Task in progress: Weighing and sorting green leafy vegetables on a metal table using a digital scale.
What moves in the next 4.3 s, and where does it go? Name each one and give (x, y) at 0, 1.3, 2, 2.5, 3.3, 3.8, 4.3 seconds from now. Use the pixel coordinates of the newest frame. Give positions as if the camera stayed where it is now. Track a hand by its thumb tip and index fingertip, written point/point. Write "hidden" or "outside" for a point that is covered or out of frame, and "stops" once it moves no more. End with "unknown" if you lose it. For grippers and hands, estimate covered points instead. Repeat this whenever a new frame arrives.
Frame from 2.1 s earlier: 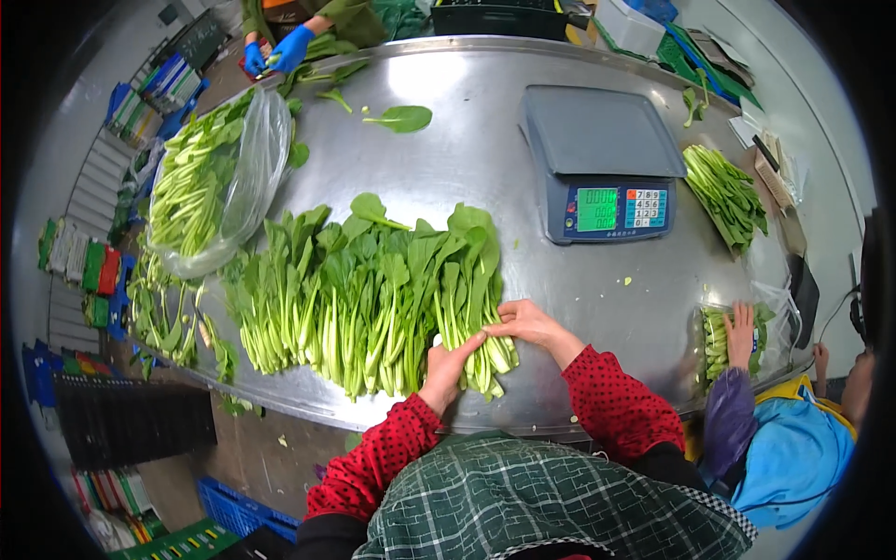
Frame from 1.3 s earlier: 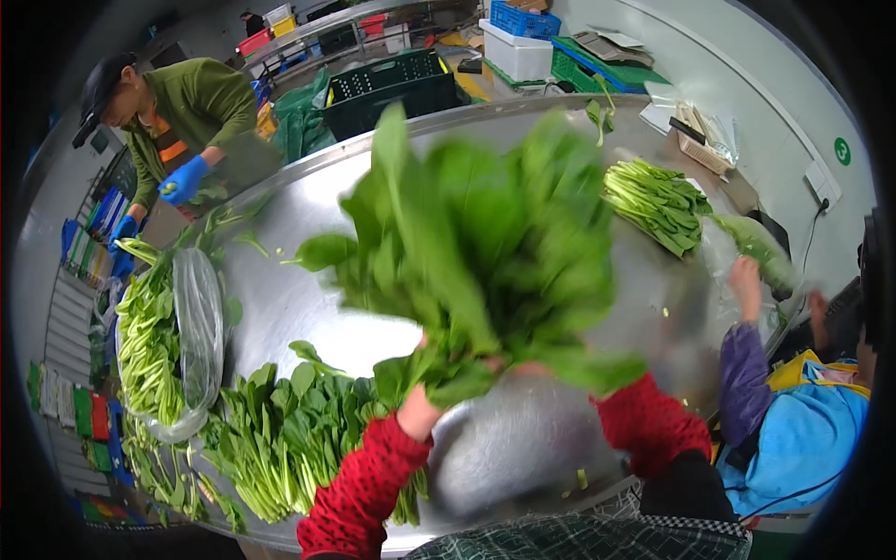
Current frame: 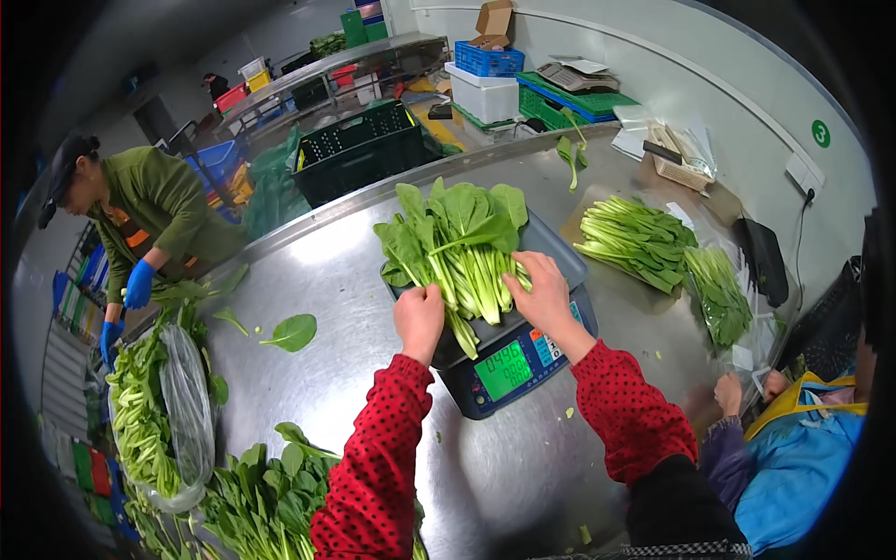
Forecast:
thin green stalk: hidden hidden hidden hidden (471, 293) (502, 308) hidden
left hand: (437, 284)/(434, 303) (380, 317)/(385, 324) (436, 303)/(439, 312) (438, 338)/(421, 335) (470, 330)/(456, 303) (473, 328)/(465, 301) (450, 451)/(438, 440)
right hand: (508, 275)/(518, 256) (446, 282)/(461, 286) (529, 328)/(532, 330) (493, 403)/(500, 391) (467, 297)/(476, 290) (504, 316)/(514, 319) (471, 492)/(475, 482)

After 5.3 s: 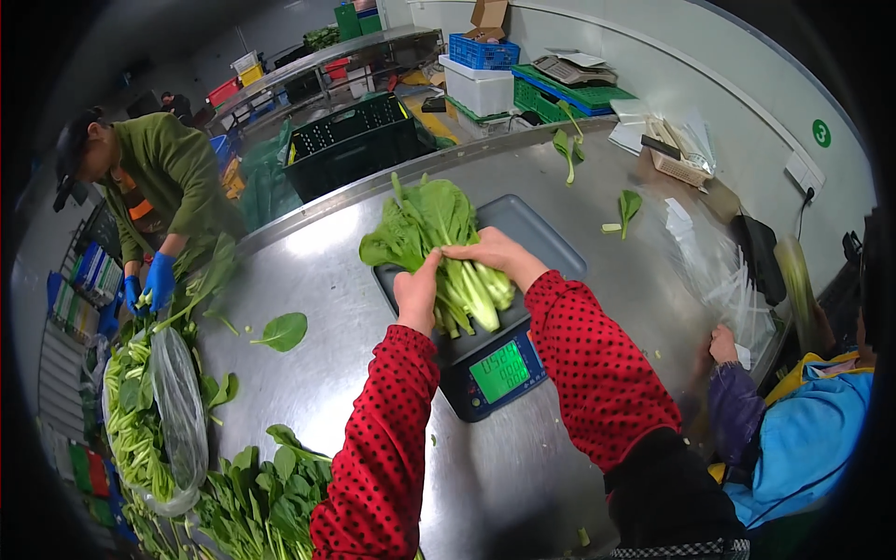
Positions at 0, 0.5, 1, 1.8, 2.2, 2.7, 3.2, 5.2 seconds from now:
bunch of leafy greens: (441, 252) (446, 223) (456, 209) (603, 378) stops
bunch of leafy greens: hidden hidden hidden hidden (359, 523) (340, 525) (346, 526) (423, 272)
left hand: (432, 257)/(423, 266) (452, 297)/(431, 266) (479, 266)/(464, 246) (593, 408)/(568, 391) outside outside outside (461, 372)/(453, 335)
right hand: (448, 249)/(463, 256) (442, 313)/(439, 260) (465, 320)/(465, 260) (615, 407)/(646, 386) (440, 524)/(448, 504) (384, 535)/(395, 518) (394, 531)/(407, 514) (486, 320)/(468, 306)

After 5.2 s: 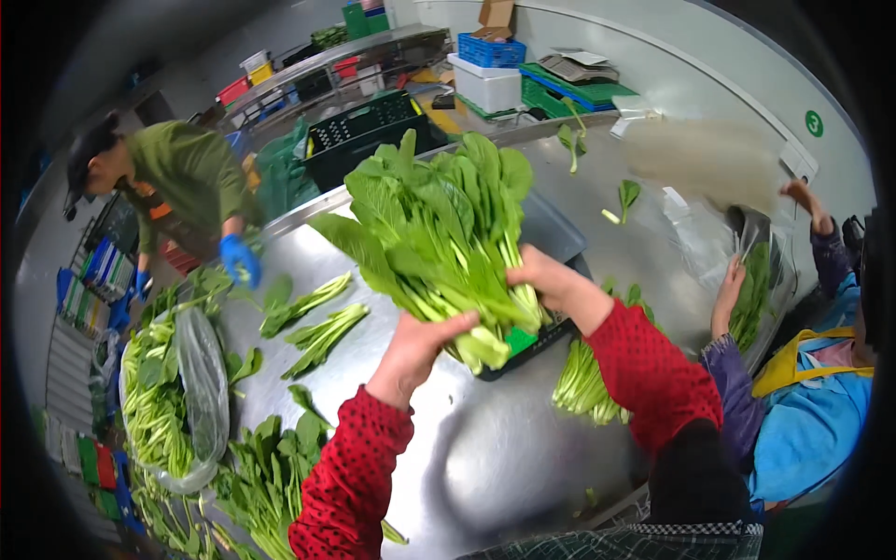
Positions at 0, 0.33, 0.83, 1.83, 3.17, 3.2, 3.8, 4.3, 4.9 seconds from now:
bunch of leafy greens: (441, 241) (455, 239) (464, 235) stops
small handful of green stalks: hidden hidden (370, 333) (442, 449) stops
left hand: (474, 323)/(466, 295) (448, 283)/(440, 274) (396, 347)/(406, 336) (436, 327)/(424, 319) (439, 276)/(424, 269) (436, 277)/(422, 271) (467, 307)/(441, 306) (404, 318)/(401, 331) (423, 346)/(418, 353)
right hand: (494, 283)/(478, 274) (489, 245)/(501, 232) (488, 326)/(500, 322) (489, 317)/(507, 314) (484, 293)/(493, 265) (474, 307)/(481, 273) (472, 280)/(476, 256) (560, 305)/(561, 303) (544, 243)/(547, 234)

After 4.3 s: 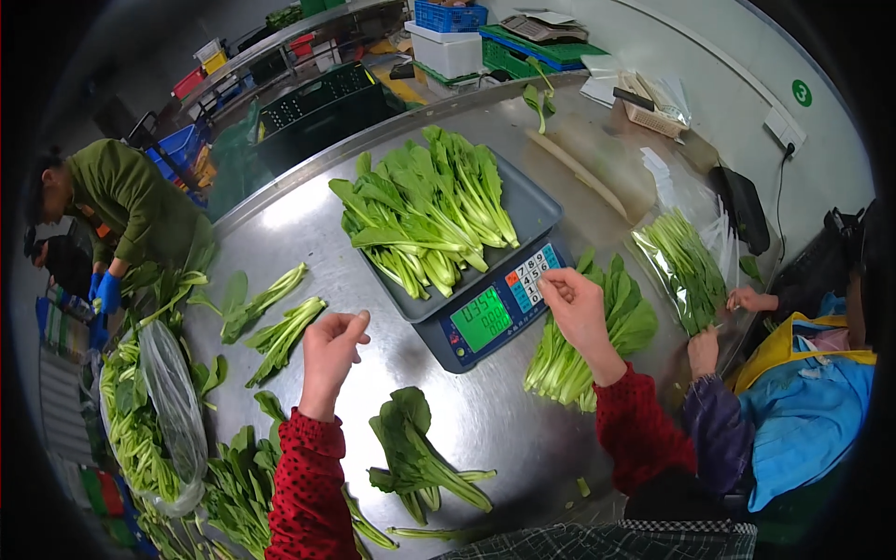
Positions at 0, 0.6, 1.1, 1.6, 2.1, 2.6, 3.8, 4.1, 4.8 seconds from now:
bunch of leafy greens: (427, 210) (427, 210) (427, 210) (427, 210) (427, 210) (427, 210) (415, 155) (430, 186) (601, 241)
single leafy stalk: hidden (489, 204) (371, 416) hidden hidden hidden hidden hidden hidden
single leafy stalk: hidden hidden hidden (415, 242) (412, 245) (402, 371) hidden hidden hidden
left hand: (365, 314)/(363, 327) (389, 343)/(385, 350) (416, 474)/(406, 473) (396, 253)/(393, 276) (399, 254)/(390, 274) (422, 423)/(408, 426) (430, 234)/(410, 212) (440, 240)/(432, 226) (583, 265)/(552, 257)
right hand: (542, 285)/(543, 282) (520, 216)/(523, 205) (465, 418)/(467, 403) (513, 195)/(535, 208) (462, 228)/(477, 224) (494, 248)/(498, 244) (443, 259)/(442, 190) (437, 261)/(436, 219) (584, 288)/(579, 275)

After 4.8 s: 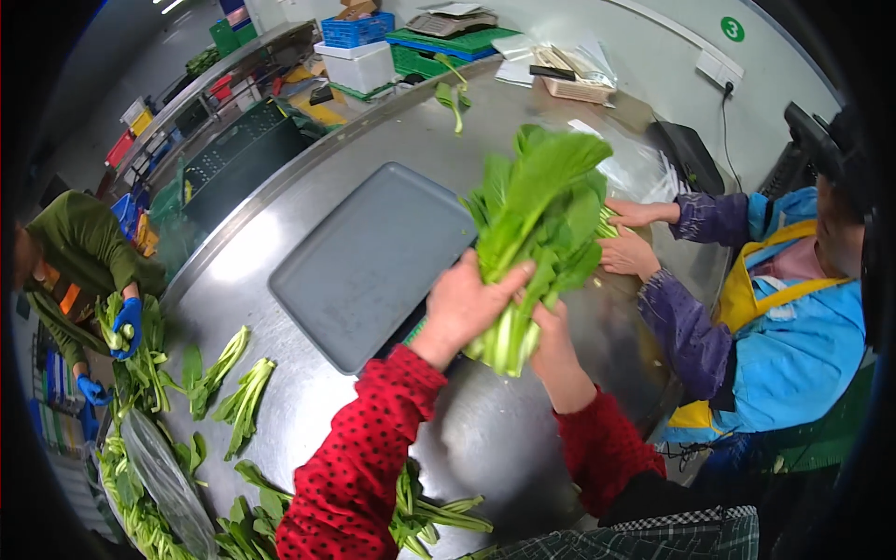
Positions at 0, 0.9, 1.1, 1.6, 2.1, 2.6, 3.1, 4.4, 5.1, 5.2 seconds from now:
bunch of leafy greens: (532, 238) (541, 316) stops
bunch of leafy greens: hidden hidden (314, 556) (314, 556) (314, 556) (314, 556) (314, 556) (314, 556) (323, 546) (331, 545)
small handful of green stalks: (427, 511) (427, 511) (427, 511) (402, 498) (401, 473) (388, 486) (479, 461) (374, 533) hidden hidden
left hand: (515, 270)/(482, 266) (491, 424)/(467, 401) (390, 517)/(382, 519) (391, 527)/(371, 522) (357, 514)/(351, 516) (408, 501)/(385, 507) (389, 493)/(377, 492) outside outside/(372, 557) (385, 555)/(402, 551)
right hand: (522, 296)/(515, 280) (536, 375)/(588, 343) (489, 461)/(494, 429) (507, 495)/(509, 486) (424, 462)/(443, 440) (439, 457)/(444, 432) (511, 474)/(510, 452) (411, 538)/(400, 517) (360, 554)/(353, 533) (366, 550)/(360, 528)

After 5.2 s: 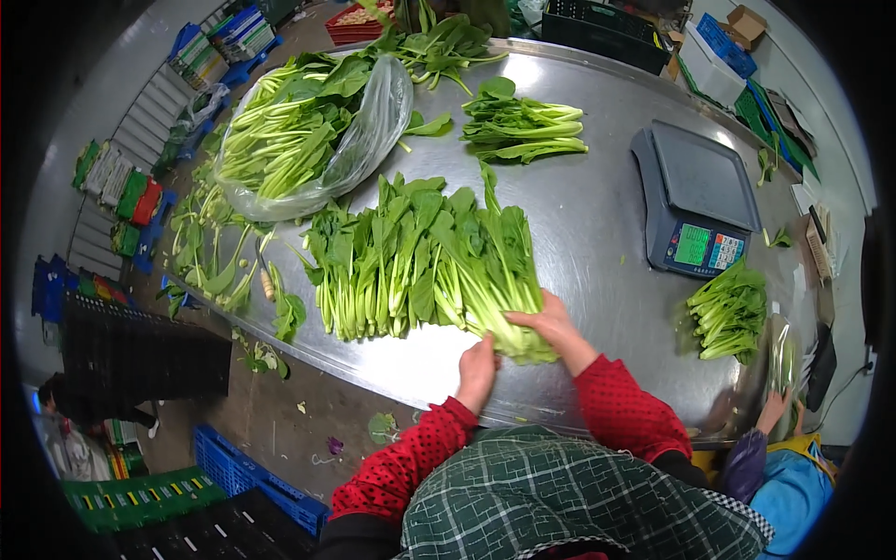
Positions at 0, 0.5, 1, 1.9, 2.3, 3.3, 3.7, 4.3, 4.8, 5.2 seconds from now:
bunch of leafy greens: (493, 280) (522, 293) (522, 304) (658, 257) (705, 155) (706, 163) stops
narrow green leaf: hidden hidden hidden hidden hidden hidden hidden (635, 228) (597, 359) (597, 359)
left hand: (488, 337)/(496, 350) (451, 297)/(443, 301) (521, 333)/(520, 346) (633, 305)/(623, 290) (703, 182)/(688, 177) (586, 305)/(583, 278) stops
right hand: (511, 313)/(516, 296) (543, 325)/(560, 307) (532, 341)/(526, 328) (639, 304)/(638, 286) (704, 177)/(700, 181) (702, 188)/(709, 192) (711, 203)/(712, 203) (671, 294)/(671, 283) (730, 245)/(728, 247) (727, 213)/(730, 220)

